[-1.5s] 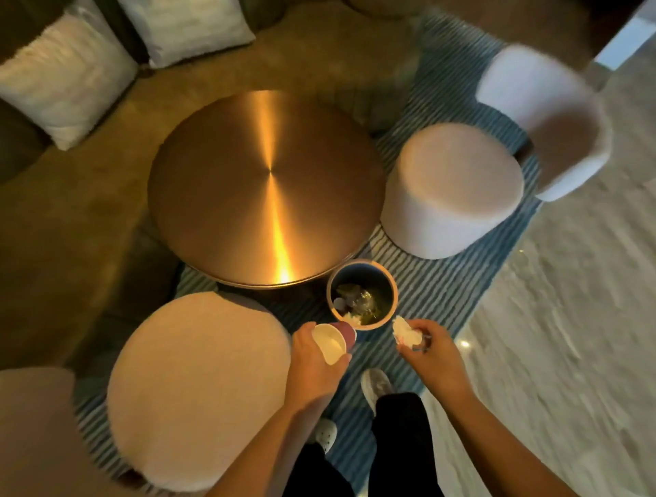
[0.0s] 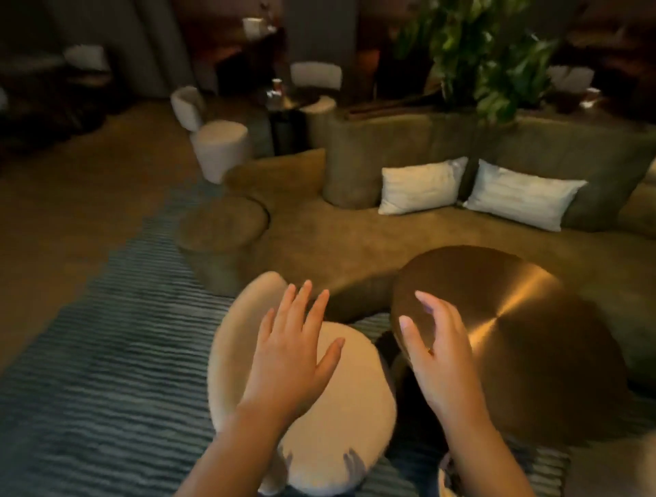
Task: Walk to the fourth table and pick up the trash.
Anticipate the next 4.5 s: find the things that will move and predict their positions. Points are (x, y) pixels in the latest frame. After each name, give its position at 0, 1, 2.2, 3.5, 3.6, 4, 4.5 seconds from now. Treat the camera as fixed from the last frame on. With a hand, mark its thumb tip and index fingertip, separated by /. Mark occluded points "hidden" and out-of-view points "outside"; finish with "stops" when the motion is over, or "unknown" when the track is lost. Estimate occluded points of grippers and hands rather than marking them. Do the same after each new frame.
left hand: (342, 333)/(324, 287) outside (17, 85)/(20, 76) (189, 54)/(192, 49) (200, 57)/(203, 52) (232, 50)/(233, 44) (261, 66)/(261, 60)
right hand: (405, 319)/(411, 291) outside (51, 87)/(65, 80) (198, 63)/(210, 59) (210, 63)/(221, 59) (241, 59)/(250, 55) (260, 75)/(269, 73)

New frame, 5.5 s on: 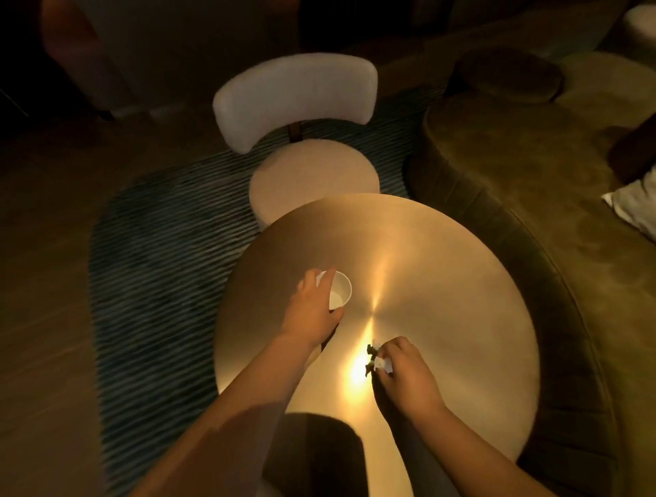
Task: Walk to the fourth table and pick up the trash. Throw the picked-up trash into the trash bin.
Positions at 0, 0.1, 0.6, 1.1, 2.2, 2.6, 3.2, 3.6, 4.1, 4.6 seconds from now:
crumpled white tissue: (382, 362) (400, 349) hidden hidden hidden hidden hidden hidden hidden hidden
right hand: (379, 360)/(374, 348) (396, 353)/(392, 344) unknown

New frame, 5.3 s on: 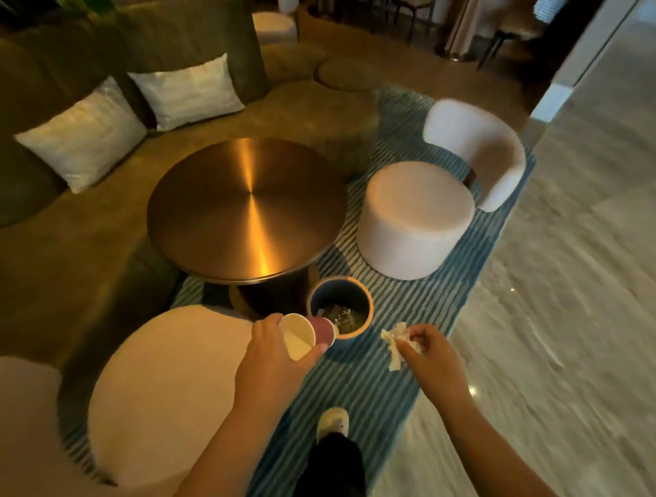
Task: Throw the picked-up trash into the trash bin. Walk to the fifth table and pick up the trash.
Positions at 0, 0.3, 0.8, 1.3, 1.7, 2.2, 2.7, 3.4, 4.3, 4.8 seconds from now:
red paper cup: (305, 334) (324, 307) (351, 261) hidden hidden hidden hidden hidden hidden hidden
crumpled white tissue: (399, 343) (367, 306) (356, 268) hidden hidden hidden hidden hidden hidden hidden
left hand: (326, 342)/(286, 310) (338, 313)/(312, 293) (339, 280)/(322, 257) (477, 82)/(464, 59) outside outside outside outside outside outside
right hand: (396, 337)/(404, 338) (366, 303)/(369, 301) (371, 259)/(373, 256) (507, 81)/(514, 70) outside outside outside outside outside outside

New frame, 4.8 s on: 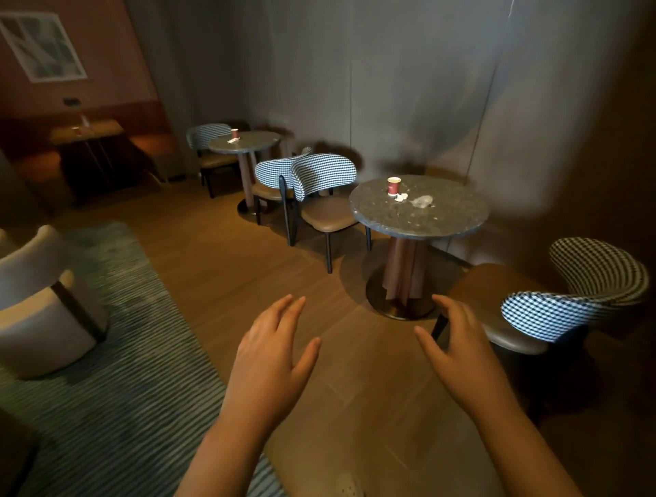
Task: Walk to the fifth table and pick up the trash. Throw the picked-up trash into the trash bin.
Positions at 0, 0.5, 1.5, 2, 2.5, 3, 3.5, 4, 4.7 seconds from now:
red paper cup: (394, 185) (394, 185) (394, 185) (395, 183) (394, 186) (365, 168) (323, 174) (254, 258) outside
crumpled clear plastic and tissue: (418, 201) (418, 201) (418, 201) (405, 201) (395, 202) (390, 186) (348, 173) (264, 215) outside
left hand: (321, 337)/(302, 290) (371, 203)/(364, 186) (391, 169)/(387, 157) (394, 183)/(392, 171) (393, 185)/(392, 177) (370, 167)/(361, 156) (335, 173)/(315, 159) (275, 248)/(236, 238) outside
right hand: (416, 326)/(431, 291) (417, 214)/(427, 200) (411, 192)/(424, 185) (407, 198)/(410, 196) (391, 201)/(398, 197) (391, 186)/(391, 186) (340, 165)/(344, 173) (259, 221)/(256, 214) outside

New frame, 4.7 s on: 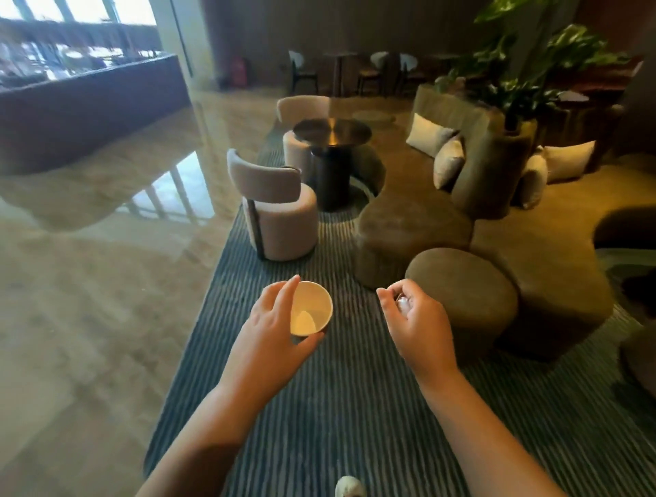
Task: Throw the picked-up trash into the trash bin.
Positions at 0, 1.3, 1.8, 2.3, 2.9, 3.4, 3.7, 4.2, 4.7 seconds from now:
red paper cup: (309, 308) (151, 143) (146, 118) (178, 109) (232, 112) (261, 132) (270, 144) (282, 161) (281, 167)
crumpled clear plastic and tissue: (402, 303) (190, 148) (184, 127) (211, 120) (257, 123) (277, 142) (279, 155) (289, 170) (283, 175)
left hand: (325, 332)/(297, 270) (150, 135)/(136, 119) (143, 107)/(134, 96) (171, 96)/(171, 88) (227, 98)/(229, 93) (256, 117)/(261, 114) (266, 127)/(270, 126) (277, 146)/(281, 144) (276, 143)/(281, 139)
right hand: (378, 292)/(382, 302) (171, 133)/(176, 129) (165, 112)/(171, 110) (199, 108)/(202, 106) (251, 108)/(253, 107) (275, 125)/(274, 129) (279, 138)/(278, 140) (287, 153)/(287, 158) (285, 145)/(288, 151)

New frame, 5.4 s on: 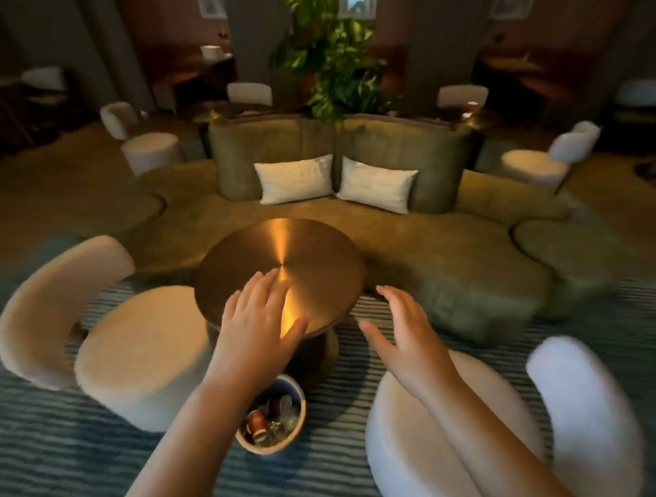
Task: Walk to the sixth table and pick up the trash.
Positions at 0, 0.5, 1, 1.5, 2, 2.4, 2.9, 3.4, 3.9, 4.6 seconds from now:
left hand: (310, 311)/(291, 272) outside outside outside outside outside outside outside outside outside
right hand: (361, 318)/(376, 279) outside outside outside outside outside outside outside outside outside

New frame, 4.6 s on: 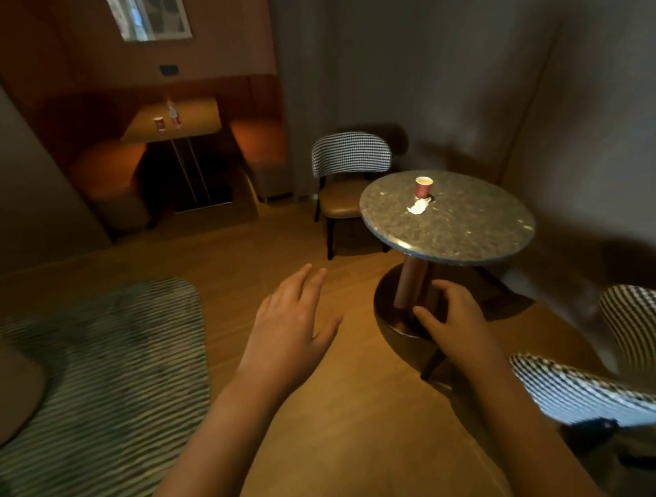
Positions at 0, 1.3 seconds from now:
left hand: (342, 313)/(322, 259) (403, 166)/(403, 152)
right hand: (415, 306)/(432, 279) (413, 201)/(422, 193)

